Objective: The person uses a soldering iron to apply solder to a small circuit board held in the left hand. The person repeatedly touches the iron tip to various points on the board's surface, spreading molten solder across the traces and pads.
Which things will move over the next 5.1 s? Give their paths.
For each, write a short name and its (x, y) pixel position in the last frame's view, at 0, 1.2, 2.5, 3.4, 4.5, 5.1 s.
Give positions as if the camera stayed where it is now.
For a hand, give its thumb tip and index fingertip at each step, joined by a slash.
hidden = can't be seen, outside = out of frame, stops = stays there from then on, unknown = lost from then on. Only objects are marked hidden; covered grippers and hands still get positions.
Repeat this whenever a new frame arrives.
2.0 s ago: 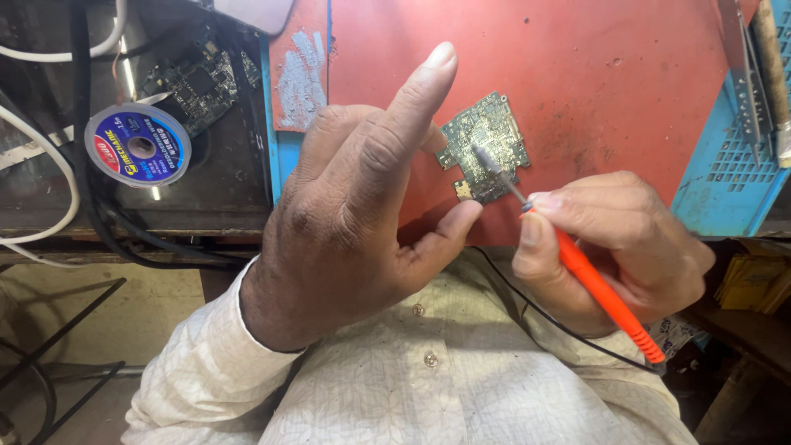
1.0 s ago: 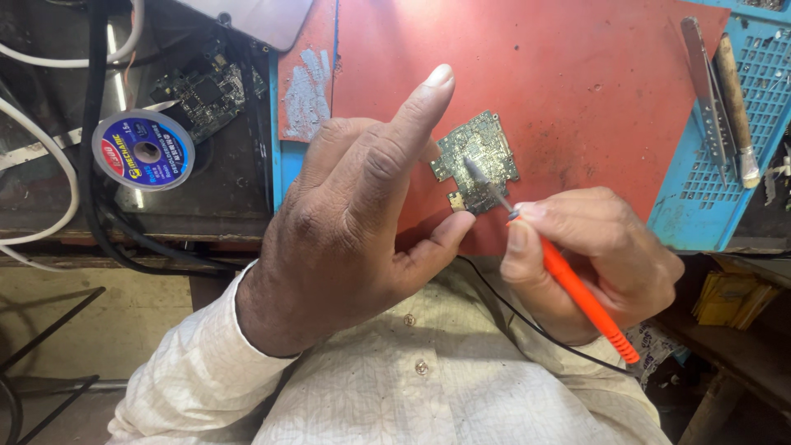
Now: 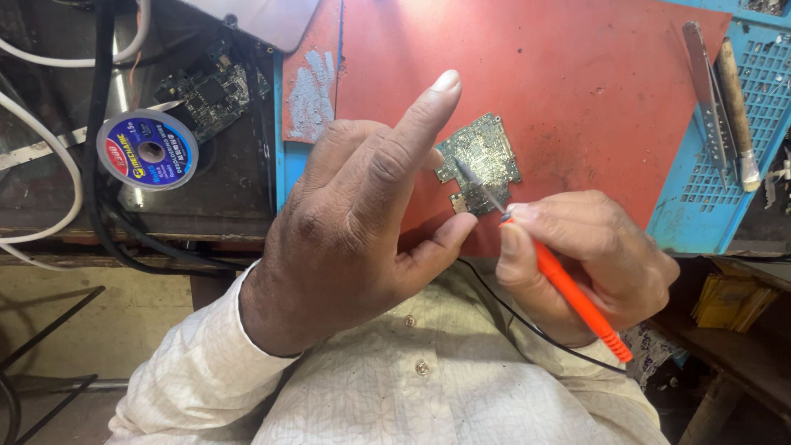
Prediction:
orange-handled soldering iron: (546, 262) (553, 258) (574, 246) (567, 239) (564, 229) (561, 227)
left hand: (465, 226)/(444, 80) (463, 227)/(448, 81) (476, 221)/(439, 93) (470, 216)/(432, 174) (464, 219)/(420, 216) (463, 220)/(417, 216)
right hand: (512, 213)/(532, 207) (524, 209)/(545, 201) (527, 212)/(561, 197) (525, 206)/(556, 187) (515, 195)/(542, 174) (513, 200)/(541, 177)

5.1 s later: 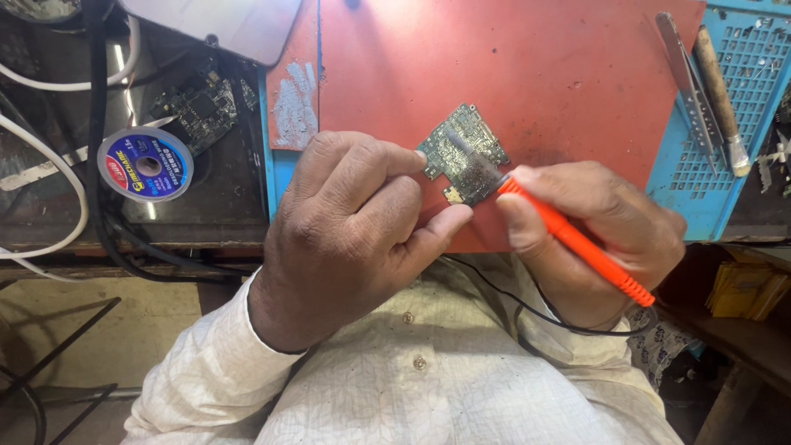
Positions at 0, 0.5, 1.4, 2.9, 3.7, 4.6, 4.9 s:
orange-handled soldering iron: (551, 220) (550, 218) (594, 215) (657, 154) (600, 214) (557, 235) (562, 233)
right hand: (503, 195)/(530, 172) (497, 195)/(522, 168) (576, 176)/(596, 171) (645, 139)/(642, 110) (567, 190)/(589, 172) (505, 208)/(522, 192) (512, 199)/(528, 184)

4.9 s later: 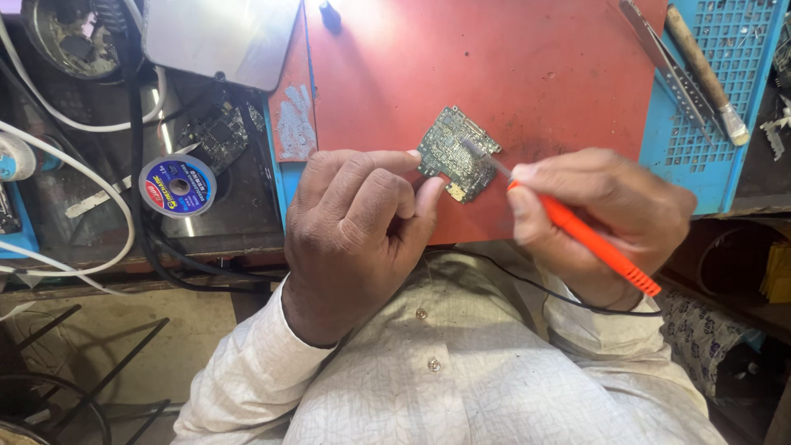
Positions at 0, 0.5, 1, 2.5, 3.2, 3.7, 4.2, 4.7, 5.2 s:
orange-handled soldering iron: (561, 218) (555, 220) (546, 212) (549, 202) (551, 194) (556, 188) (622, 217) (566, 231) (561, 230)
left hand: (438, 185)/(399, 213) (438, 185)/(398, 216) (439, 184)/(402, 213) (439, 185)/(402, 213) (440, 186)/(406, 213) (438, 188)/(404, 214) (440, 203)/(445, 127) (472, 185)/(404, 52) (444, 192)/(398, 113)
right hand: (511, 190)/(522, 173) (504, 201)/(516, 184) (502, 187)/(513, 165) (496, 183)/(509, 158) (507, 172)/(520, 152) (507, 171)/(518, 148) (639, 203)/(609, 191) (528, 201)/(545, 189) (515, 204)/(526, 191)

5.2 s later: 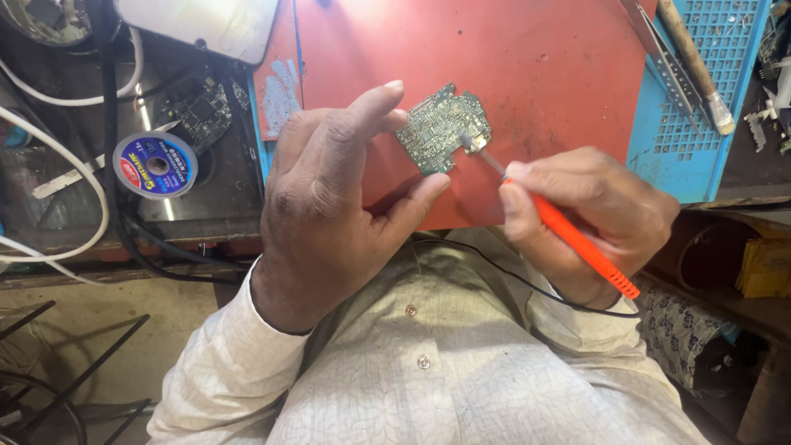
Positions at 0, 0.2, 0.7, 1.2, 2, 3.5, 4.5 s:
orange-handled soldering iron: (551, 218) (549, 219) (542, 221) (537, 221) (551, 206) (587, 170) (582, 163)
left hand: (435, 179)/(389, 93) (437, 182)/(393, 90) (439, 182)/(395, 91) (441, 182)/(398, 92) (443, 182)/(400, 90) (443, 182)/(413, 75) (441, 182)/(410, 75)
right hand: (506, 192)/(517, 178) (503, 192)/(517, 176) (502, 185)/(517, 168) (489, 195)/(504, 181) (509, 194)/(529, 167) (535, 162)/(549, 142) (530, 162)/(544, 133)

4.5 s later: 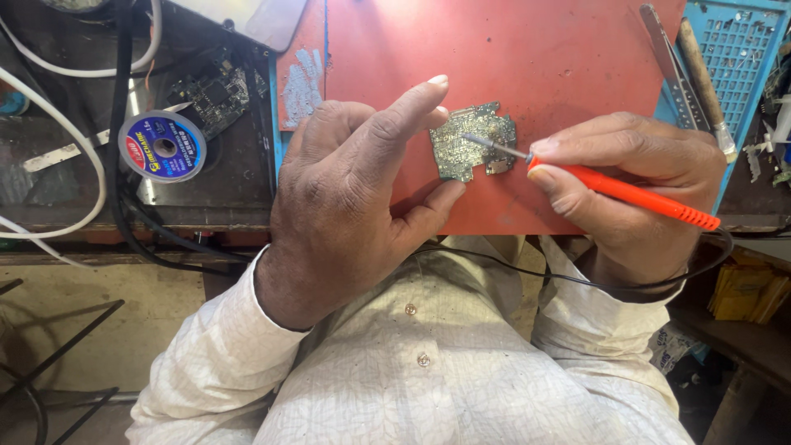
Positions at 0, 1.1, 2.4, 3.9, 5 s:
orange-handled soldering iron: (590, 179) (540, 228) (558, 211) (528, 213) (535, 209)
right hand: (538, 175)/(555, 146) (503, 209)/(521, 193) (510, 180)/(529, 172) (494, 189)/(511, 168) (489, 184)/(508, 162)

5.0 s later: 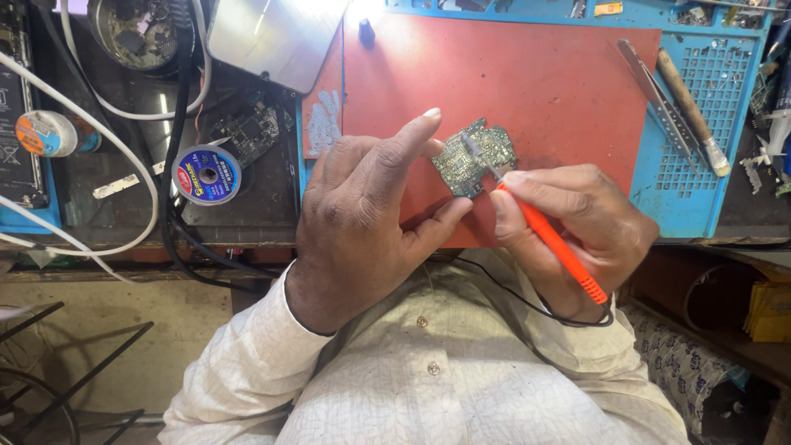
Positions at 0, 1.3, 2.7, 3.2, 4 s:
orange-handled soldering iron: (538, 224) (520, 236) (528, 239) (550, 245) (539, 252)
small green notched circuit board: (475, 157) (447, 155) (451, 155) (465, 155) (467, 156)
left hand: (458, 204)/(432, 110) (426, 197)/(412, 97) (432, 197)/(413, 100) (446, 197)/(425, 99) (455, 200)/(430, 100)
right hand: (494, 202)/(510, 180) (482, 216)/(500, 200) (490, 214)/(510, 203) (505, 220)/(521, 212) (506, 215)/(524, 211)

